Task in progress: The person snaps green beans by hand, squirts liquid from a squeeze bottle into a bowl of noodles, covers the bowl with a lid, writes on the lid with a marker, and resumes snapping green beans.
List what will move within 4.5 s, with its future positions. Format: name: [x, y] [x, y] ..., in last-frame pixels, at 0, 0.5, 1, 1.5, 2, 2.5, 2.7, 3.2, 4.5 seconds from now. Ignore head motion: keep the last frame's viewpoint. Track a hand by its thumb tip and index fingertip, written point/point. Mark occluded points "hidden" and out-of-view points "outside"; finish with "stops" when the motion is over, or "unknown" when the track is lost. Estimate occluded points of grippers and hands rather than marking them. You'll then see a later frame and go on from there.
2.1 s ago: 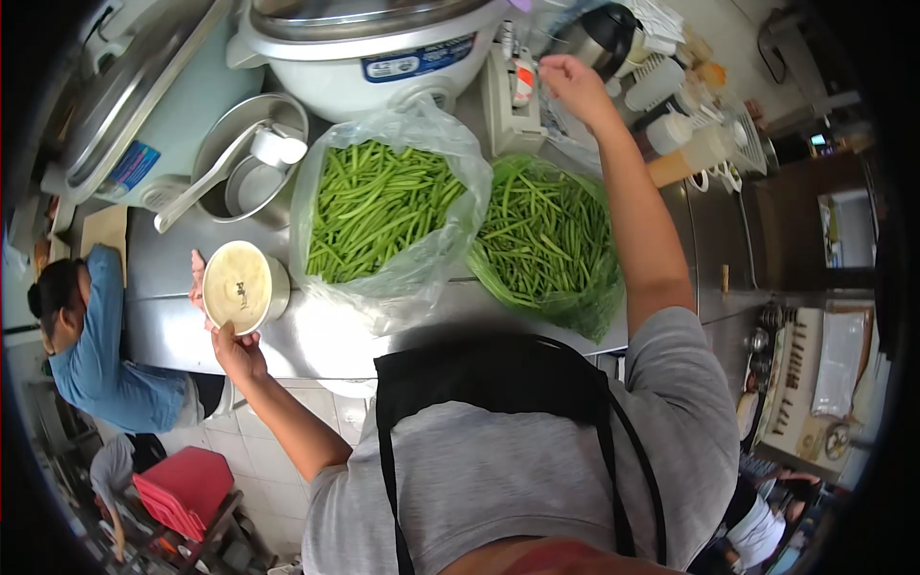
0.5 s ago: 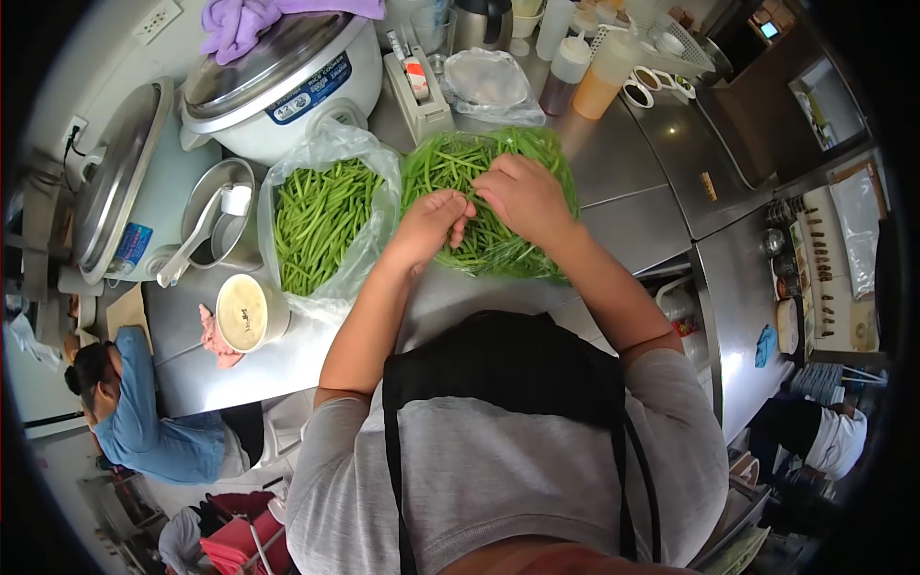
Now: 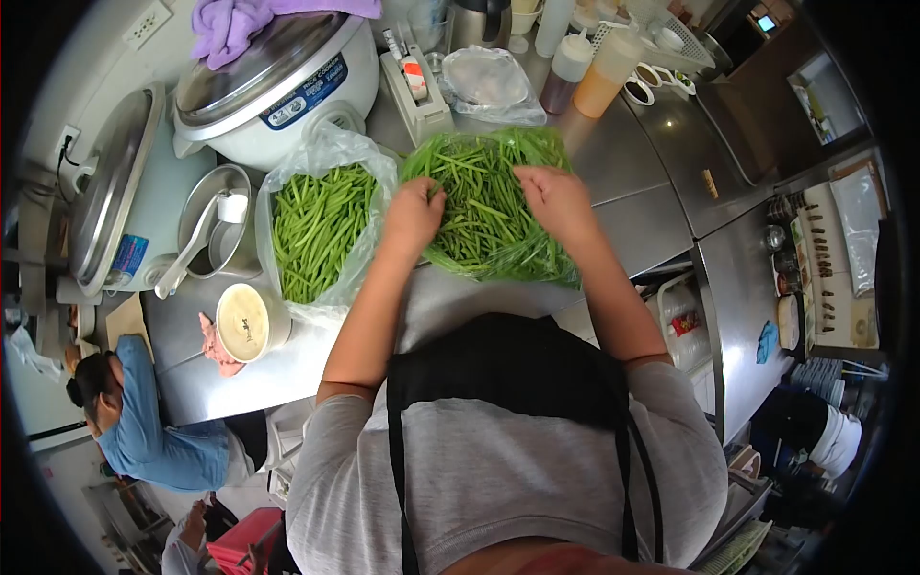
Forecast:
first bunch of green beans: [430, 191] [469, 190] [441, 171] [430, 192] [451, 200] [476, 184] [477, 185] [441, 153] [454, 198]
left hand: [442, 195]/[435, 190] [466, 197]/[460, 188] [447, 162]/[451, 164] [425, 180]/[430, 179] [448, 209]/[444, 193] [477, 190]/[473, 175] [487, 190]/[480, 179] [459, 153]/[456, 152] [469, 202]/[467, 197]
right hand: [523, 181]/[519, 170] [497, 188]/[496, 180] [499, 197]/[499, 190] [510, 171]/[512, 182] [482, 206]/[485, 201] [504, 191]/[520, 188] [506, 185]/[510, 186] [492, 189]/[494, 189] [529, 167]/[525, 166]

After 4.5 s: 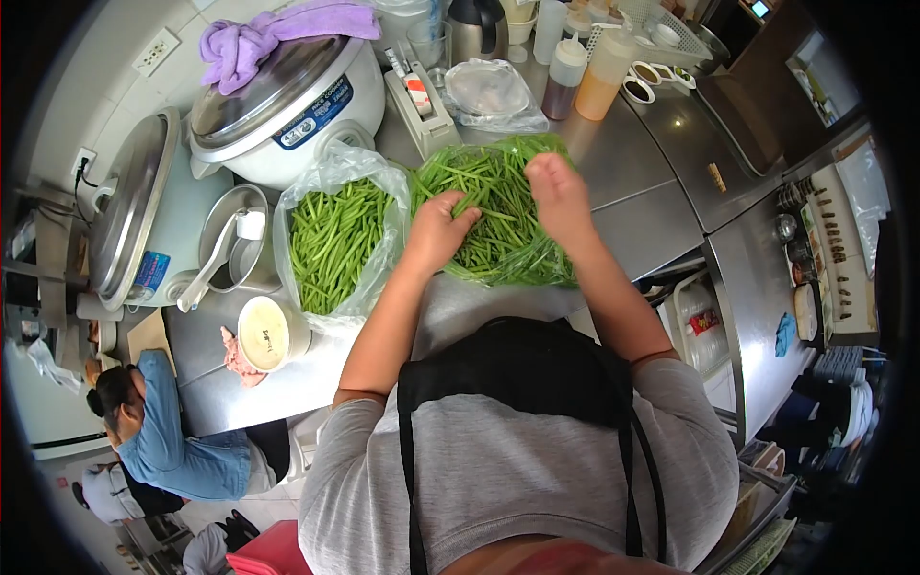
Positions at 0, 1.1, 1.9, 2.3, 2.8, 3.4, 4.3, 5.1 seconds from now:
first bunch of green beans: [460, 207] [406, 202] [421, 199] [462, 208] [447, 202] [426, 214] [470, 219] [483, 219]
left hand: [475, 210]/[472, 205] [408, 189]/[414, 200] [438, 196]/[445, 195] [479, 212]/[483, 207] [466, 198]/[471, 199] [429, 191]/[436, 206] [486, 222]/[489, 224] [488, 219]/[494, 214]
right hand: [528, 172]/[525, 171] [483, 244]/[487, 235] [478, 222]/[480, 218] [503, 194]/[503, 191] [498, 209]/[503, 205] [486, 239]/[493, 234] [503, 192]/[504, 193] [491, 220]/[502, 222]

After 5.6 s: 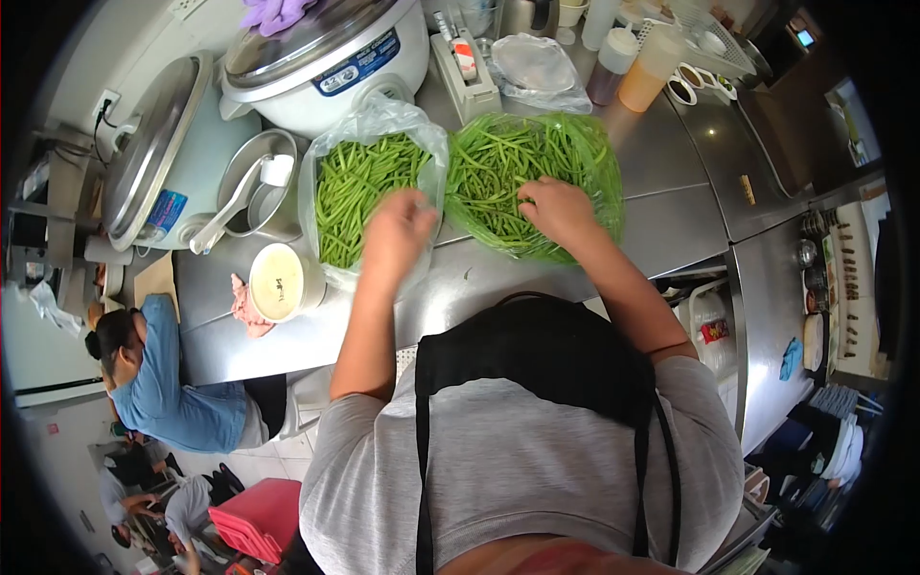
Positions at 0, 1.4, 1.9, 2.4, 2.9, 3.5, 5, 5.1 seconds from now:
second bunch of green beans: hidden [586, 167] [529, 161] [477, 163] [464, 149] [511, 158] stops
left hand: [434, 223]/[420, 207] [583, 176]/[581, 165] [515, 143]/[529, 149] [473, 153]/[487, 163] [469, 141]/[479, 145] [504, 144]/[514, 153] [512, 141]/[525, 141] [510, 139]/[521, 142]
right hand: [526, 206]/[529, 199] [605, 163]/[604, 161] [573, 170]/[565, 168] [552, 158]/[546, 156] [531, 149]/[532, 143] [554, 136]/[550, 139] [558, 182]/[564, 180] [559, 170]/[562, 173]

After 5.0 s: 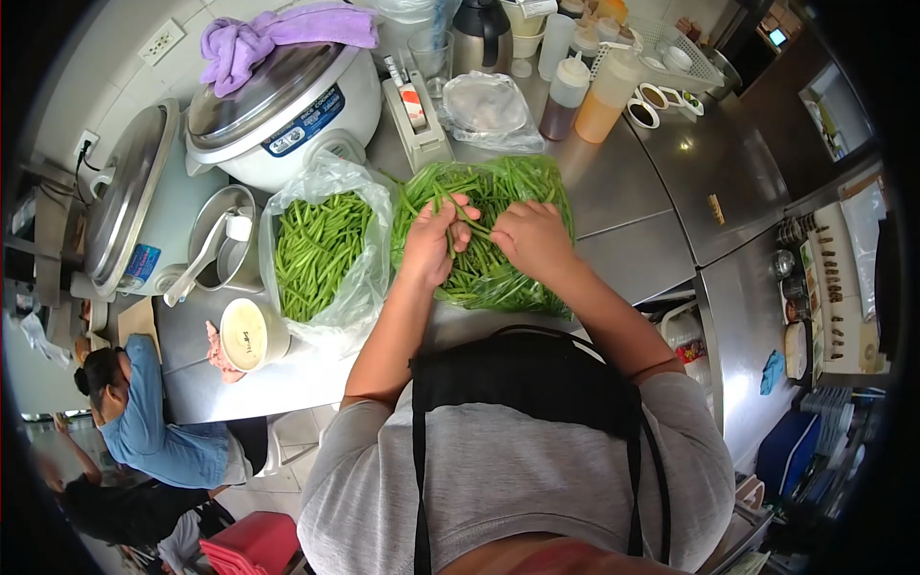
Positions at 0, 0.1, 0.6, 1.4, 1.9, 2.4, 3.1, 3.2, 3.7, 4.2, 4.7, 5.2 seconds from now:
second bunch of green beans: [451, 214] [449, 216] [460, 231] [444, 234] [457, 234] [466, 235] [453, 193] [449, 178] [472, 184] [479, 198] [489, 190] [448, 190]
left hand: [447, 198]/[462, 197] [444, 198]/[456, 199] [478, 229]/[485, 232] [450, 215]/[461, 228] [461, 213]/[472, 219] [479, 235]/[486, 247] [469, 191]/[467, 190] [461, 186]/[455, 179] [466, 195]/[461, 181] [477, 203]/[476, 192] [491, 197]/[491, 190] [457, 179]/[464, 183]
right hand: [497, 236]/[503, 233] [497, 224]/[500, 226] [499, 213]/[496, 205] [515, 223]/[517, 219] [500, 231]/[502, 232] [505, 220]/[503, 213] [532, 177]/[532, 189] [514, 203]/[524, 208] [517, 194]/[519, 177] [529, 200]/[530, 194] [517, 197]/[521, 198] [521, 199]/[515, 200]

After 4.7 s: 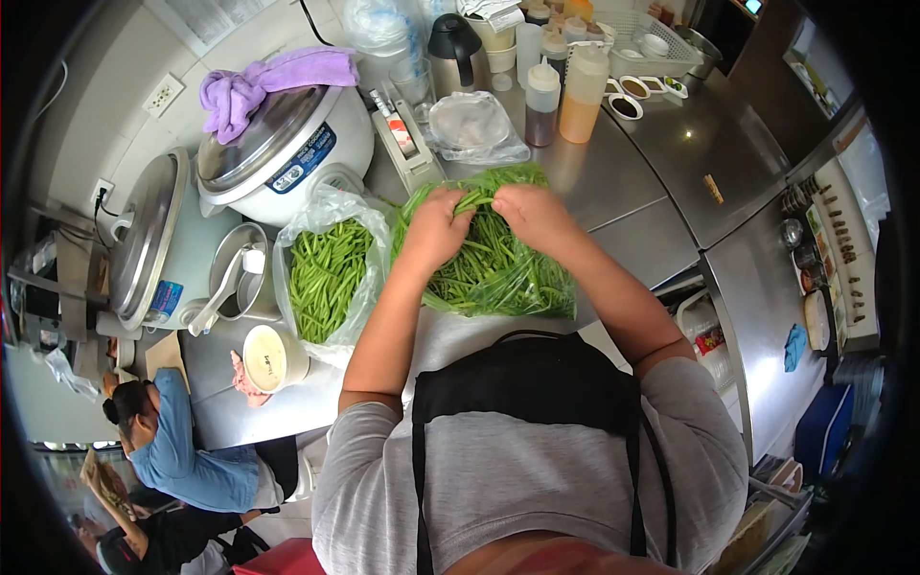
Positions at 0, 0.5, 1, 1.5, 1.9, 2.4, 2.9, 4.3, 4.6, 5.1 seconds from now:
second bunch of green beans: [469, 201] [430, 206] [428, 213] [467, 230] [423, 216] [455, 214] [424, 202] [461, 214] [469, 215] [439, 207]
left hand: [471, 207]/[472, 202] [436, 195]/[445, 198] [414, 190]/[427, 192] [473, 228]/[453, 226] [437, 223]/[438, 217] [468, 221]/[469, 212] [442, 203]/[444, 201] [479, 223]/[482, 214] [479, 232]/[485, 220] [453, 204]/[454, 199]
right hand: [495, 204]/[501, 205] [499, 206]/[495, 208] [479, 224]/[483, 244] [488, 232]/[490, 221] [495, 208]/[495, 196] [496, 191]/[498, 188] [475, 221]/[480, 221] [503, 197]/[504, 189] [497, 204]/[495, 205] [486, 222]/[492, 229]

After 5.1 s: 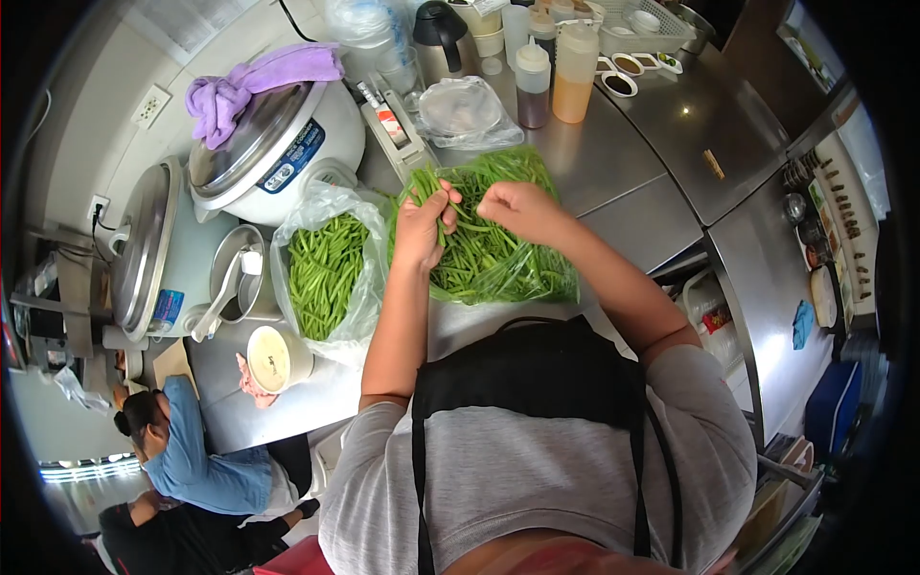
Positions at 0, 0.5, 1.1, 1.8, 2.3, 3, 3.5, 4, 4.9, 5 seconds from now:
second bunch of green beans: [431, 196] [417, 206] [443, 204] [413, 204] [449, 214] [440, 215] [412, 203] [373, 220] hidden hidden
left hand: [445, 192]/[446, 186] [421, 194]/[422, 194] [450, 208]/[452, 202] [433, 210]/[435, 207] [463, 221]/[461, 219] [457, 219]/[457, 214] [427, 194]/[426, 192] [368, 204]/[382, 212] [459, 216]/[458, 210] [457, 209]/[456, 205]
right hand: [480, 208]/[487, 214] [495, 183]/[495, 194] [493, 211]/[494, 209] [469, 228]/[474, 220] [481, 206]/[480, 194] [472, 206]/[478, 214] [470, 206]/[480, 213] [471, 193]/[474, 204] [460, 200]/[458, 199] [456, 194]/[452, 196]

